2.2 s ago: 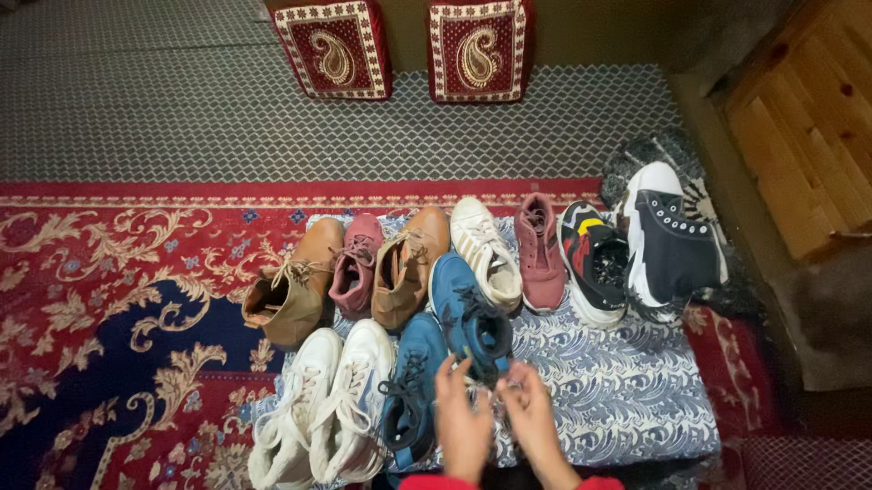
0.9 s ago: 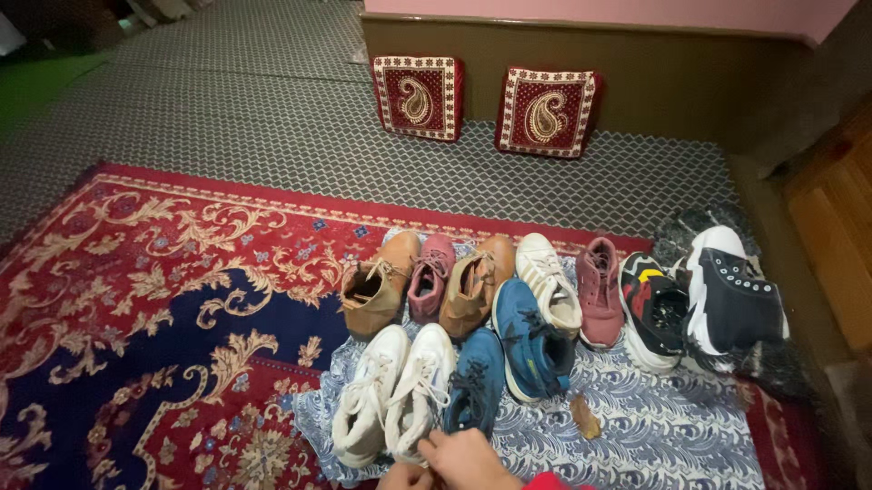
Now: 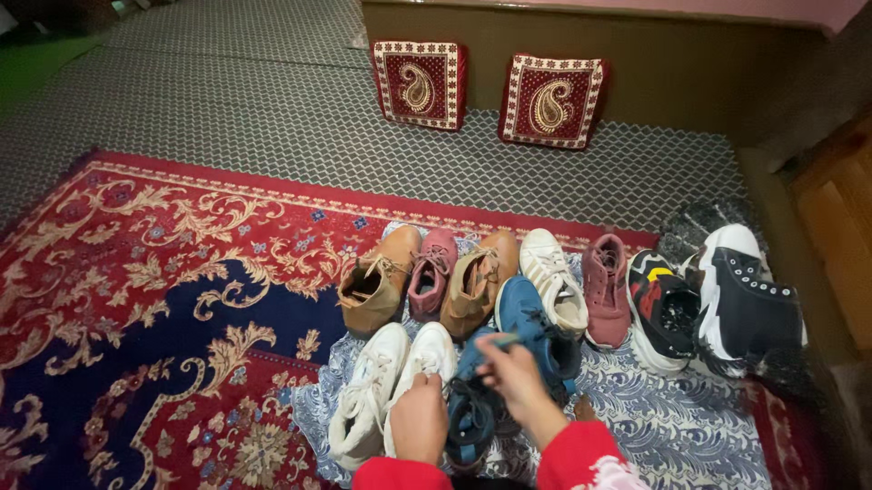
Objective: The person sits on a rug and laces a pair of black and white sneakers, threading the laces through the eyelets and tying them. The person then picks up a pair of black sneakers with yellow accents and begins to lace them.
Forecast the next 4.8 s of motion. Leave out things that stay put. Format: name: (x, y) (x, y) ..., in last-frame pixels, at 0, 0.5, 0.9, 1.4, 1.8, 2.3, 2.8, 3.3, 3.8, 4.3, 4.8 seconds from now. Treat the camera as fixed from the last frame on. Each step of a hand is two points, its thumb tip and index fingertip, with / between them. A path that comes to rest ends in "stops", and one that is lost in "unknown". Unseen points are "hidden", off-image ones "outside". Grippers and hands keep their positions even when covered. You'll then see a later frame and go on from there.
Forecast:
black and white canvas sneaker: (747, 299) (747, 299) (747, 299) (747, 299) (747, 299) (782, 304) (692, 386) (694, 393) (722, 383) (778, 448) outside
white shoelace: hidden hidden hidden hidden hidden hidden hidden (640, 394) (776, 427) outside (754, 462)
left hand: (436, 395)/(435, 386) (433, 394)/(434, 396) (479, 435)/(476, 423) (478, 438)/(471, 419) (571, 413)/(569, 392) (660, 432)/(657, 400) (634, 393)/(611, 383) (600, 383)/(592, 381) (608, 400)/(604, 390) (632, 398)/(627, 395) (725, 389)/(746, 353)
right hand: (480, 343)/(481, 343) (527, 377)/(523, 371) (502, 446)/(511, 430) (486, 464)/(494, 444) (615, 395)/(621, 381) (770, 338)/(793, 327) (617, 439)/(616, 420) (628, 454)/(636, 436) (612, 410)/(607, 407) outside (765, 424)/(758, 423)

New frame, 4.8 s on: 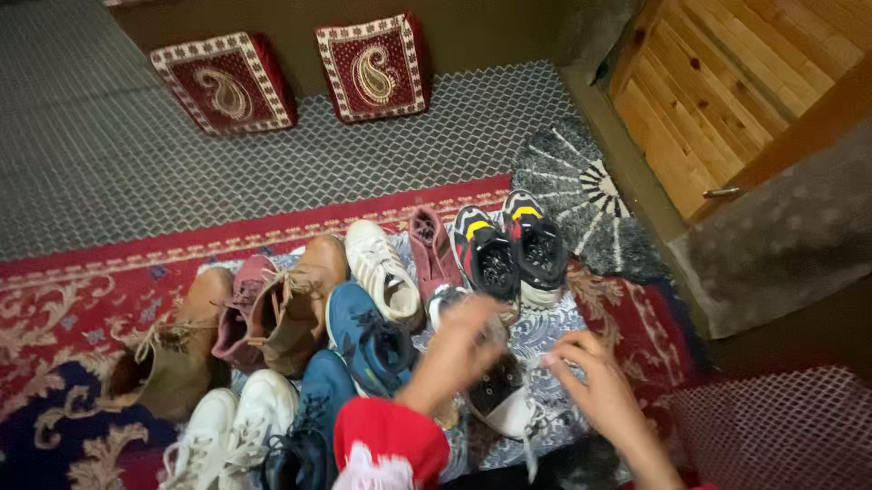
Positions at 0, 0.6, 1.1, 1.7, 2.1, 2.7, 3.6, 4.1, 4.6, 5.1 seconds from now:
white shoelace: (534, 402) (547, 360) (522, 383) (445, 363) (454, 368) (471, 364) (518, 409) (484, 381) (588, 378) (570, 399)
left hand: (496, 341)/(501, 301) (430, 383)/(432, 397) (430, 382)/(439, 386) (429, 379)/(408, 361) (462, 385)/(454, 378) (460, 375)/(462, 376) (476, 372)/(478, 364) (354, 342)/(353, 341) (430, 359)/(431, 356) (561, 431)/(545, 421)
right hand: (549, 354)/(548, 354) (687, 332)/(685, 339) (619, 346)/(617, 351) (477, 386)/(475, 371) (474, 391)/(472, 374) (496, 375)/(483, 376) (586, 402)/(584, 386) (606, 407)/(593, 402) (679, 373)/(688, 372) (577, 400)/(574, 385)

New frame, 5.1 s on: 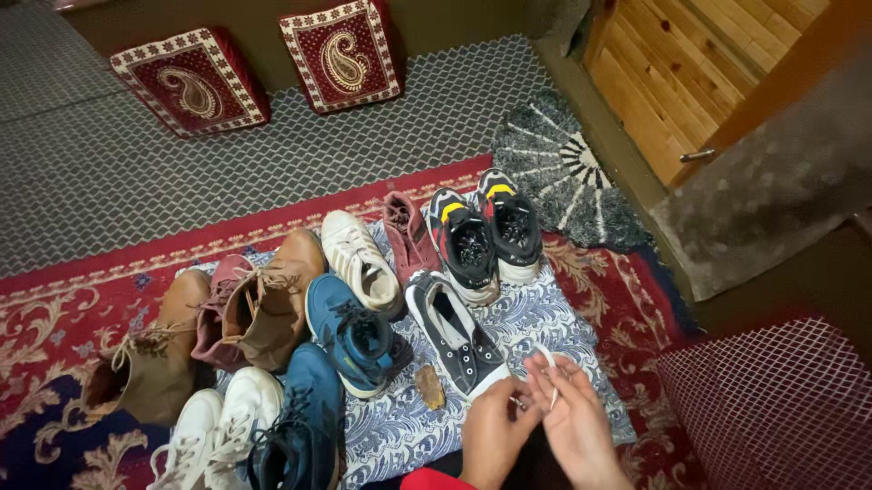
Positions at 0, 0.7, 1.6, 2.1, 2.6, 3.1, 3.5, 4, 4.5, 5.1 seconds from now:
black and white canvas sneaker: (456, 338) (456, 338) (456, 338) (455, 332) (457, 323) (455, 319) (450, 316) (448, 324) (447, 325) (440, 327)
white shoelace: (546, 370) (532, 363) (522, 365) (510, 359) (512, 358) (505, 356) (475, 366) (486, 370) (488, 374) (460, 390)
left hand: (541, 403)/(525, 394) (529, 387)/(520, 385) (494, 372)/(492, 362) (481, 373)/(476, 369) (484, 363)/(484, 353) (484, 364)/(480, 360) (476, 375)/(473, 371) (475, 369)/(456, 368) (462, 377)/(456, 373) (461, 389)/(458, 381)
right hand: (556, 371)/(553, 357) (543, 358)/(547, 346) (524, 359)/(524, 350) (500, 356)/(501, 351) (500, 350)/(500, 344) (493, 356)/(495, 344) (484, 370)/(478, 362) (491, 370)/(489, 364) (489, 383)/(486, 371) (466, 380)/(469, 377)

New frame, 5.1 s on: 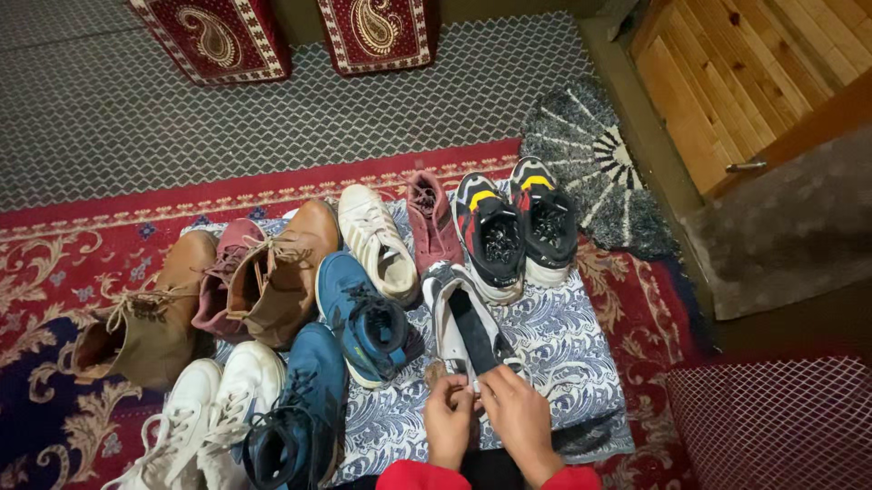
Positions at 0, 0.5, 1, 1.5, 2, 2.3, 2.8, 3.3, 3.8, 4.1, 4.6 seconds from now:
black and white canvas sneaker: (467, 333) (472, 335) (473, 344) (477, 383) (448, 332) stops
white shoelace: (474, 396) (484, 391) (477, 385) (453, 375) (474, 358) (481, 331) (493, 291) (507, 302) (493, 373) (489, 367) (495, 364)
left hand: (471, 390)/(469, 382) (470, 388)/(473, 385) (451, 369)/(451, 369) (440, 330)/(439, 328) (450, 324)/(452, 316) (458, 318)/(454, 316) (465, 299)/(464, 296) (493, 304)/(494, 301) (485, 354)/(485, 356) (482, 355)/(490, 364) (488, 347)/(492, 350)
right hand: (482, 386)/(484, 383) (484, 389)/(487, 373) (493, 426)/(486, 390) (484, 421)/(472, 397) (504, 344)/(505, 337) (518, 332)/(524, 318) (520, 285)/(519, 275) (512, 308)/(507, 299) (497, 377)/(497, 364) (500, 380)/(498, 366) (505, 368)/(509, 361)

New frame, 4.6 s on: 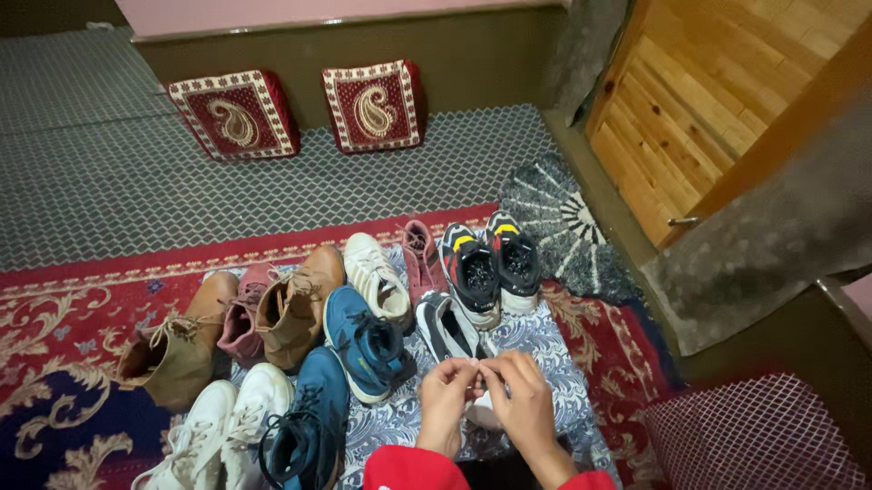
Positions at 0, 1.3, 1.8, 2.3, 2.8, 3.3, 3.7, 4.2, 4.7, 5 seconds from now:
white shoelace: (478, 373) (483, 383) (469, 386) (472, 379) (463, 393) (468, 389) (468, 389) (477, 385) stops
left hand: (473, 364)/(477, 366) (476, 384)/(461, 381) (456, 400)/(457, 399) stops
right hand: (485, 370)/(488, 364) (505, 382)/(506, 381) (469, 384)/(468, 380) (474, 384)/(477, 381) (467, 386)/(469, 382) (465, 389)/(467, 372) (468, 386)/(470, 377) stops

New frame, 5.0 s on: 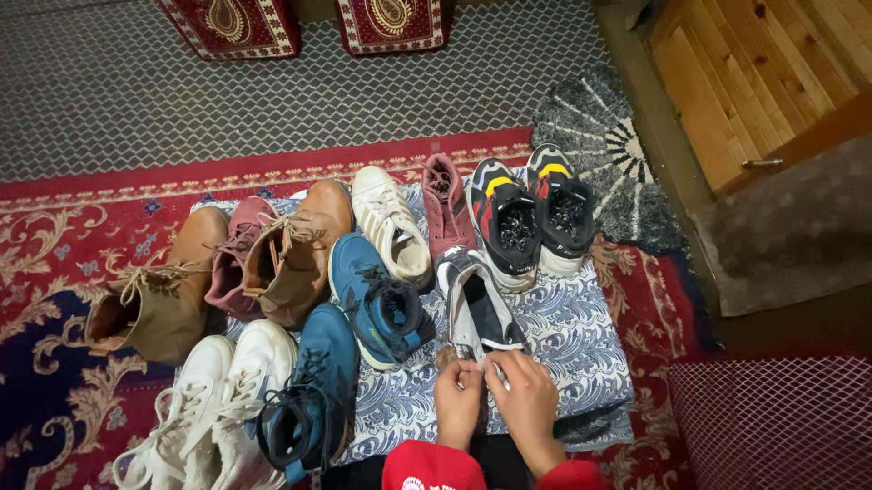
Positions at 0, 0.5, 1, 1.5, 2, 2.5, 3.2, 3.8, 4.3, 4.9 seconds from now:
black and white canvas sneaker: (478, 320) (478, 320) (480, 320) (479, 317) (482, 320) (483, 323) (480, 326) (485, 339) stops
white shoelace: (496, 358) (500, 369) (496, 363) (499, 359) (504, 365) (497, 349) (479, 371) (463, 379) (485, 369) (521, 359)
left hand: (477, 368)/(477, 369) (478, 368)/(477, 371) (480, 368)/(479, 371) (476, 362)/(471, 350) (476, 360)/(471, 358) (464, 366)/(468, 363) (448, 370)/(445, 368) (422, 374)/(418, 376) (358, 406)/(348, 389) (502, 370)/(495, 368)
right hand: (488, 364)/(493, 359) (492, 367)/(495, 359) (489, 367)/(490, 357) (491, 361)/(492, 352) (490, 365)/(490, 353) (481, 375)/(499, 362) (501, 367)/(511, 365) (475, 416)/(476, 413) (572, 358)/(564, 354) (549, 358)/(540, 347)

